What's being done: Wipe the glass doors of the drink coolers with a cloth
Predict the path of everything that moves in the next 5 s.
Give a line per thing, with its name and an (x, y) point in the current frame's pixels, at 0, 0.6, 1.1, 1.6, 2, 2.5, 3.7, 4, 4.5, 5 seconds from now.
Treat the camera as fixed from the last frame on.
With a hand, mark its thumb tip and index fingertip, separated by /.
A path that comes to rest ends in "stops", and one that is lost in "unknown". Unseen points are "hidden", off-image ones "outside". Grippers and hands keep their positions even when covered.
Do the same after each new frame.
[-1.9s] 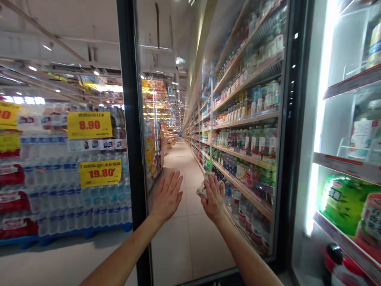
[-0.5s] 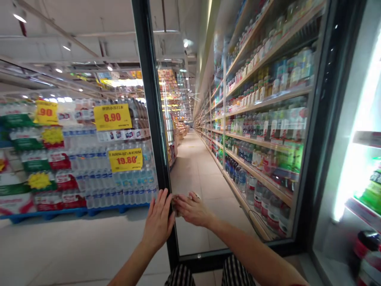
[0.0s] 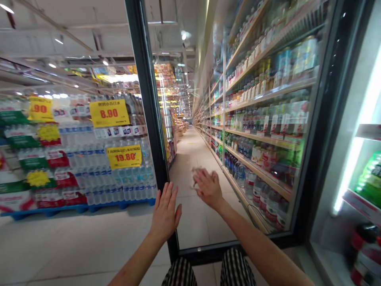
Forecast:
small whitish cloth: (198, 178) (224, 175) (260, 168) (255, 171) (264, 162) (252, 161) (254, 145) (290, 142) (273, 127) (254, 122)
left hand: (178, 204)/(178, 187) (203, 195)/(207, 180) (210, 189)/(215, 176) (212, 189)/(216, 176) (214, 189)/(216, 176) (215, 190)/(216, 176) (209, 164)/(209, 148) stops
right hand: (197, 189)/(193, 177) (222, 181)/(226, 169) (252, 173)/(262, 164) (253, 174)/(262, 163) (261, 165)/(272, 156) (252, 164)/(259, 152) (254, 149)/(262, 137) (288, 141)/(297, 134) (270, 129)/(281, 119) (250, 129)/(259, 114)

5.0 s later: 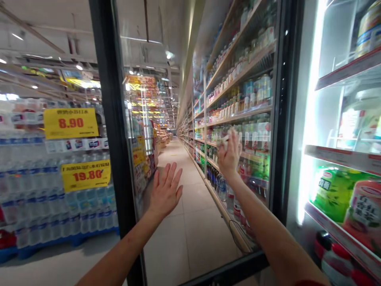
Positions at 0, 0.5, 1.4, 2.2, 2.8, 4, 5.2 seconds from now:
small whitish cloth: (226, 141) (203, 150) (201, 134) (192, 124) (138, 130) (237, 125) (248, 168)
left hand: (182, 185)/(182, 169) (173, 178)/(170, 160) (166, 165)/(163, 148) (157, 163)/(153, 141) (139, 146)/(129, 121) (174, 139)/(168, 117) (191, 183)/(196, 170)
right hand: (222, 148)/(229, 135) (205, 154)/(207, 139) (204, 142)/(203, 128) (191, 133)/(192, 115) (147, 145)/(134, 131) (234, 127)/(243, 115) (242, 172)/(251, 162)

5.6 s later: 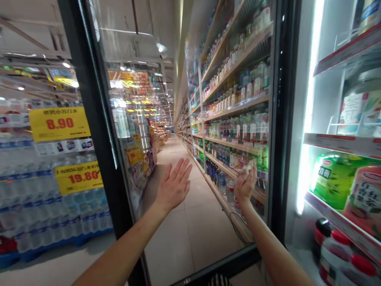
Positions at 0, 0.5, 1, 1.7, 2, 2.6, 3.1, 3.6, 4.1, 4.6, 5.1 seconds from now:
small whitish cloth: (246, 170) (249, 179) (244, 170) (198, 157) (185, 133) (153, 107) (150, 103) (156, 106) (175, 149) (182, 192) (176, 190)
left hand: (188, 181)/(192, 166) (188, 181)/(192, 166) (187, 181)/(192, 165) (205, 178)/(206, 163) (181, 145)/(189, 135) (157, 128)/(160, 111) (159, 120)/(155, 104) (159, 123)/(159, 108) (169, 156)/(179, 145) (176, 189)/(189, 184) (169, 192)/(182, 185)
right hand: (238, 177)/(248, 166) (241, 184)/(252, 175) (238, 177)/(247, 167) (199, 181)/(207, 164) (228, 155)/(236, 141) (225, 157)/(230, 144) stops

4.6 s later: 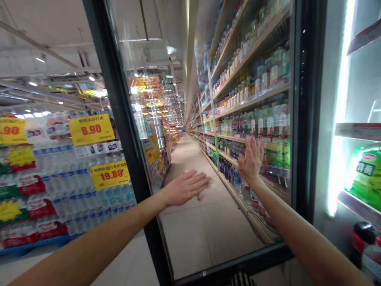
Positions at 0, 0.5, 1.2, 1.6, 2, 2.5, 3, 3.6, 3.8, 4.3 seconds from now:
small whitish cloth: (199, 188) (194, 186) (212, 181) (213, 169) (218, 173) (220, 198) (208, 214) (186, 190) (192, 208) (194, 196)
left hand: (194, 185)/(206, 180) (188, 187)/(200, 181) (205, 180)/(217, 175) (207, 172)/(219, 165) (211, 176)/(222, 169) (217, 198)/(226, 192) (205, 214)/(214, 207) (181, 203)/(188, 191) (187, 208)/(194, 198) (189, 199)/(198, 189)
right hand: (240, 155)/(246, 139) (240, 155)/(246, 140) (240, 158)/(244, 143) (241, 158)/(243, 144) (241, 159)/(243, 145) (241, 159)/(243, 145) (224, 192)/(226, 177) (205, 205)/(204, 190) (205, 207)/(204, 191) (212, 204)/(211, 189)

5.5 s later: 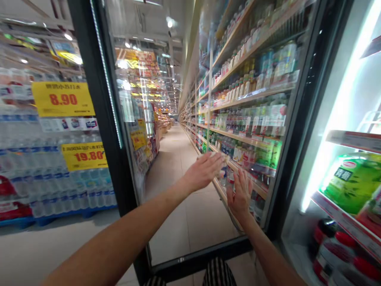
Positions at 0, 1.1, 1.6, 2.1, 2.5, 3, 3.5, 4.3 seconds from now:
small whitish cloth: (220, 163) (272, 170) (291, 135) (281, 79) (276, 74) (264, 74) (259, 77) (238, 79)
left hand: (218, 175)/(226, 165) (275, 173)/(277, 168) (294, 138)/(297, 132) (282, 90)/(290, 80) (273, 82)/(282, 68) (261, 82)/(266, 71) (245, 89)/(258, 84) (186, 79)/(183, 48)
right hand: (229, 187)/(234, 173) (284, 169)/(292, 155) (299, 158)/(310, 143) (295, 133)/(307, 115) (290, 118)/(304, 96) (277, 84)/(285, 73) (265, 76)/(265, 64) (242, 87)/(244, 69)

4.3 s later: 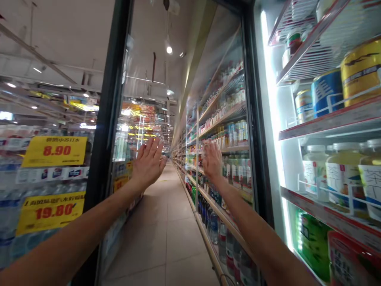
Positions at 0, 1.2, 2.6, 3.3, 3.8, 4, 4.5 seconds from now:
small whitish cloth: (205, 153) (219, 145) (160, 148) (211, 156) (225, 165) (209, 173) (234, 166)
left hand: (165, 158)/(164, 142) (155, 171)/(156, 155) (124, 165)/(122, 145) (147, 171)/(144, 153) (147, 176)/(142, 157) (149, 180)/(143, 160) (148, 182)/(145, 163)
right hand: (208, 158)/(208, 146) (213, 148)/(219, 139) (157, 157)/(156, 144) (206, 163)/(208, 151) (223, 171)/(228, 159) (209, 180)/(206, 169) (232, 172)/(235, 161)

